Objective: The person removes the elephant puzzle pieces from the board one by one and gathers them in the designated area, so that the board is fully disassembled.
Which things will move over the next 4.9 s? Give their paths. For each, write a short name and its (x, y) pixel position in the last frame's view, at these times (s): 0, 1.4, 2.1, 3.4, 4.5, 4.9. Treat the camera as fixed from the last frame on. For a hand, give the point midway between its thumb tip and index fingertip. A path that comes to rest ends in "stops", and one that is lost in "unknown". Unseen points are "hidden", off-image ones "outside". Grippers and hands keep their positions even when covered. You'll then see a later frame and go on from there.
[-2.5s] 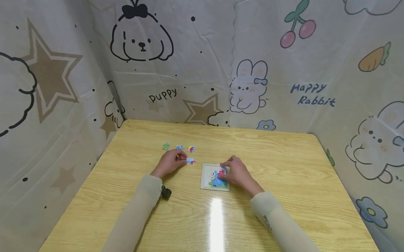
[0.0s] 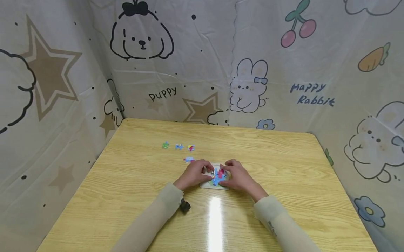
blue puzzle piece with elephant eye: (214, 173) (201, 164) (178, 159) stops
left hand: (213, 173) (199, 163) (177, 156) (176, 156) (208, 175) (212, 181)

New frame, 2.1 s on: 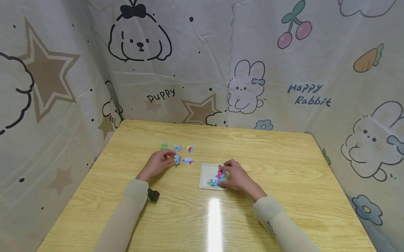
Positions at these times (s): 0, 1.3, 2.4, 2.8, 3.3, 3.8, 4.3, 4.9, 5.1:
left hand: (176, 157) (175, 157) (206, 175) (210, 182) (210, 182) (211, 182) (212, 182) stops

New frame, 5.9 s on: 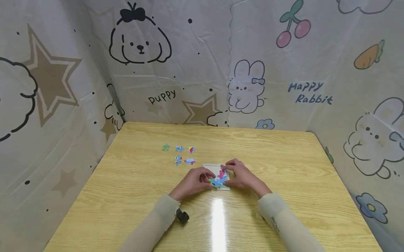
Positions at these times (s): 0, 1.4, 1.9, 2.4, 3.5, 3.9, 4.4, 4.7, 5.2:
blue and green puzzle piece: (215, 183) (172, 162) (163, 159) stops
left hand: (214, 181) (171, 161) (162, 158) (163, 158) (164, 158) (163, 158) (169, 157) (186, 160) (206, 166)

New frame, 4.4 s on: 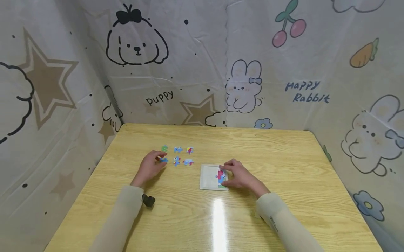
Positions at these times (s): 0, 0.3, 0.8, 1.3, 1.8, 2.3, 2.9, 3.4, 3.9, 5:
left hand: (167, 158) (185, 161) (205, 166) (214, 170) (217, 171) (218, 171) (218, 171) (218, 170) (219, 169) (221, 168)

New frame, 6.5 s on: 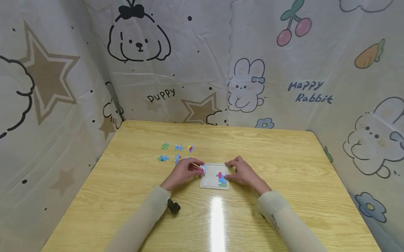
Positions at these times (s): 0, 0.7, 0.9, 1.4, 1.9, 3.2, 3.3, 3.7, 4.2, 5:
pale blue and pink corner puzzle piece: (202, 169) (191, 171) (190, 171) stops
left hand: (204, 168) (192, 169) (191, 170) (190, 171) (189, 171) (217, 174) (217, 174) stops

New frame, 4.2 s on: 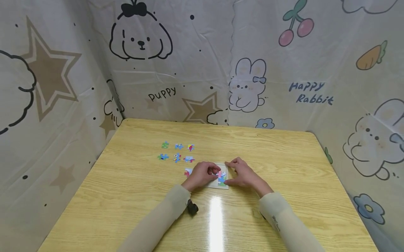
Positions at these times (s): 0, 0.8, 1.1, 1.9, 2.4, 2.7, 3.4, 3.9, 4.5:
magenta and blue puzzle piece: (221, 174) (221, 174) (221, 175) (221, 175) (220, 173) (218, 171) (205, 164) (190, 164) (178, 168)
left hand: (218, 173) (220, 174) (220, 173) (221, 172) (220, 171) (218, 169) (204, 163) (191, 163) (178, 166)

